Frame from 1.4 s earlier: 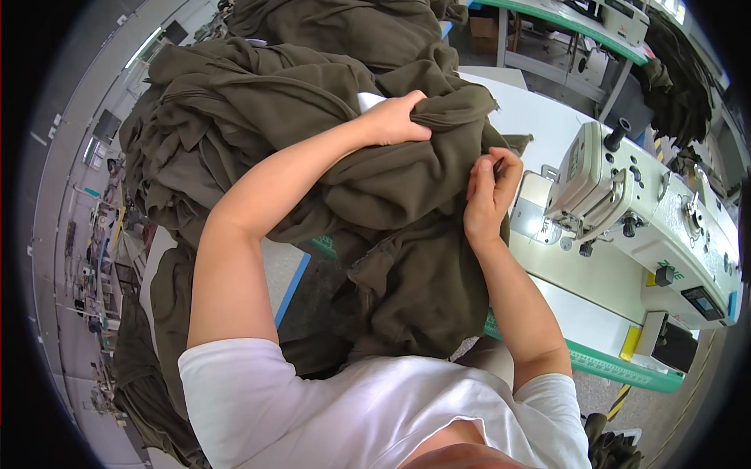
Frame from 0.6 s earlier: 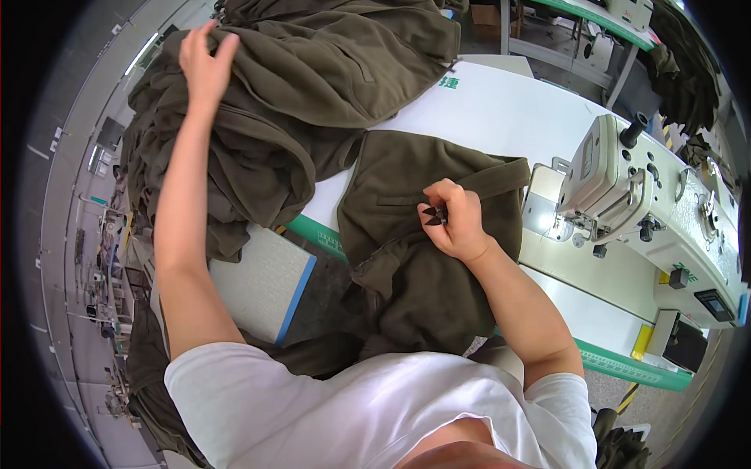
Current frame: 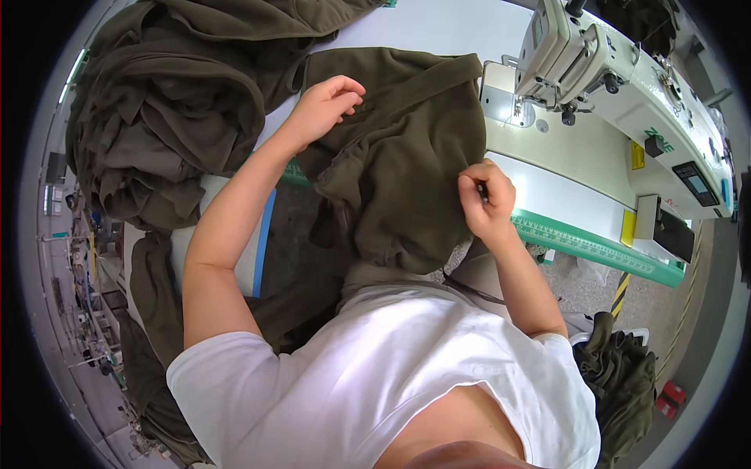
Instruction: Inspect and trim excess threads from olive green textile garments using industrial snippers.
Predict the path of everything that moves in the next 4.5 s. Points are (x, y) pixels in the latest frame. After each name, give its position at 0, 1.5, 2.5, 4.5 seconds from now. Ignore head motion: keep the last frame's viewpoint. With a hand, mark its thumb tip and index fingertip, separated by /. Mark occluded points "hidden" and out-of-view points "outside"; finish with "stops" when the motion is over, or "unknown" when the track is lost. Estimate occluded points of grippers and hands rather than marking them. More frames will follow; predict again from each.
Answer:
olive green fleece garment: (397, 158) (410, 182) (414, 182) (407, 191)
black thread snippers: (482, 190) (500, 222) (500, 199) (488, 226)
left hand: (357, 98)/(362, 96) (439, 226)/(433, 191) (464, 229)/(459, 206) (463, 227)/(460, 207)
right hand: (460, 179)/(465, 178) (465, 215)/(466, 196) (478, 202)/(470, 204) (482, 229)/(490, 232)

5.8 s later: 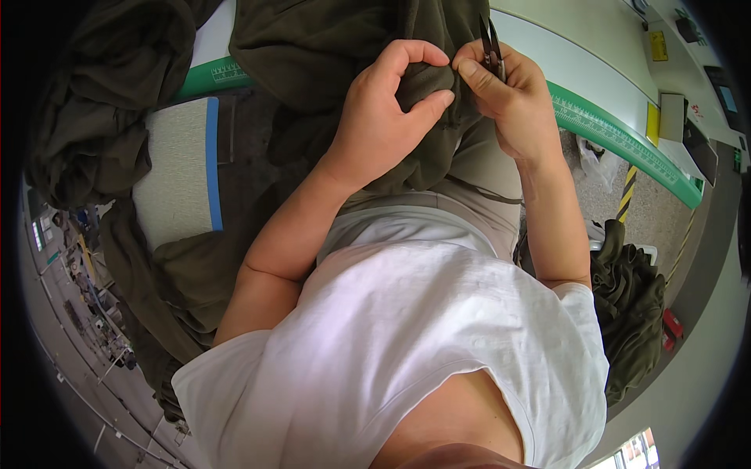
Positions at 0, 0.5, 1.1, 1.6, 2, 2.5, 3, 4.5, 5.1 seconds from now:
black thread snippers: (493, 55) (494, 59) (488, 101) (491, 99) (491, 100) (480, 100) (477, 98) (498, 124) (495, 53)
left hand: (445, 100)/(440, 65) (455, 98)/(446, 66) (454, 96)/(449, 65) (452, 98)/(450, 65) (451, 100)/(452, 66) (450, 103)/(446, 66) (451, 105)/(447, 67) (458, 113)/(457, 64) (452, 102)/(451, 59)
right hand: (461, 61)/(458, 64) (470, 67)/(460, 72) (486, 105)/(502, 105) (485, 103)/(502, 102) (484, 102)/(502, 105) (477, 103)/(497, 109) (474, 105)/(493, 112) (484, 98)/(489, 92) (470, 65)/(466, 72)

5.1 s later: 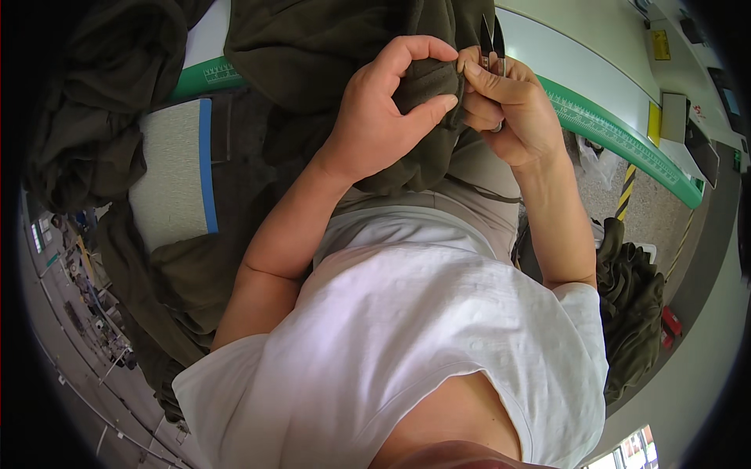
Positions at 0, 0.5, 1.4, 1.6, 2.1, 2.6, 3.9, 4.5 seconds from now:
black thread snippers: (493, 49) (517, 78) (495, 99) (495, 99) (495, 100) (523, 102) (515, 87) (496, 100)
left hand: (449, 99)/(448, 55) (456, 95)/(448, 61) (458, 96)/(452, 61) (457, 97)/(451, 62) (455, 96)/(452, 61) (453, 96)/(446, 58) (448, 87)/(446, 75) (451, 84)/(451, 70)
right hand: (468, 61)/(463, 69) (515, 79)/(511, 77) (492, 103)/(507, 101) (491, 102)/(507, 102) (489, 102)/(508, 104) (493, 104)/(502, 95) (511, 89)/(515, 92) (493, 104)/(511, 104)

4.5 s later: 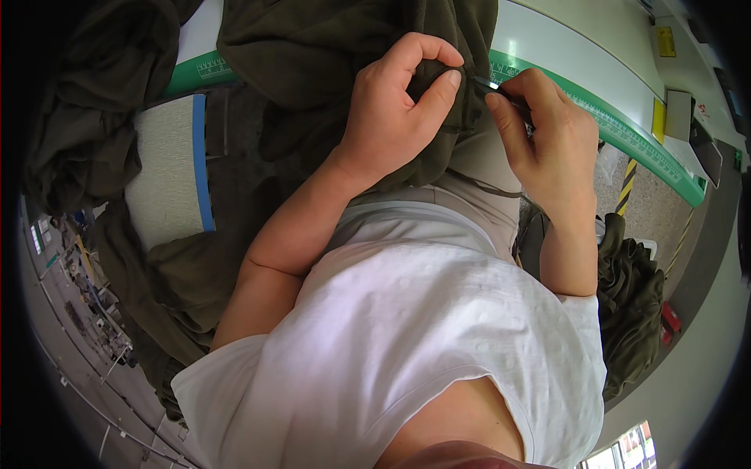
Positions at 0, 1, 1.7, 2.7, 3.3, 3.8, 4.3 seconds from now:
olive green fleece garment: (367, 54) (368, 56) (374, 68) (370, 51) (401, 62) stops
black thread snippers: (500, 94) (506, 92) (529, 29) (533, 71) (509, 70) (497, 93) (496, 95)
left hand: (454, 77)/(453, 62) (453, 80)/(452, 62) (460, 119)/(449, 88) (456, 93)/(438, 51) (448, 55)/(413, 15) (452, 65)/(417, 18) (455, 67)/(422, 20)
right hand: (497, 98)/(515, 98) (497, 98)/(511, 96) (496, 32)/(489, 26) (498, 66)/(499, 60) (476, 78)/(479, 73) (488, 101)/(514, 95) (488, 102)/(513, 96)

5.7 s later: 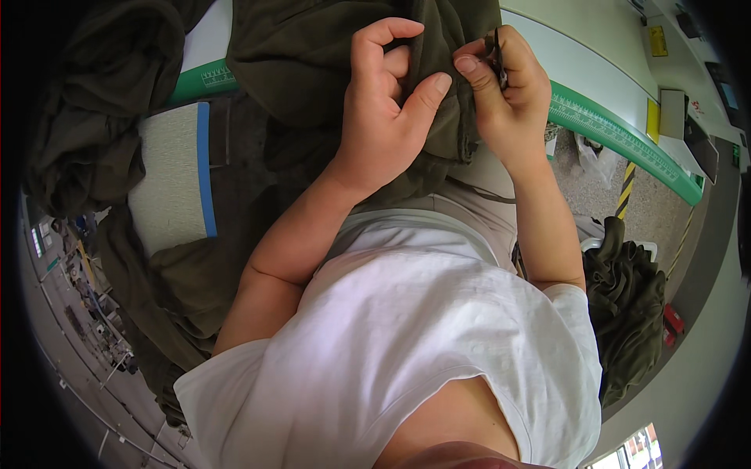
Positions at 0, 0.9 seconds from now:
olive green fleece garment: (399, 73) (383, 45)
black thread snippers: (498, 59) (472, 115)
left hand: (446, 80)/(416, 30) (411, 68)/(399, 67)
right hand: (453, 61)/(462, 54) (420, 125)/(431, 109)

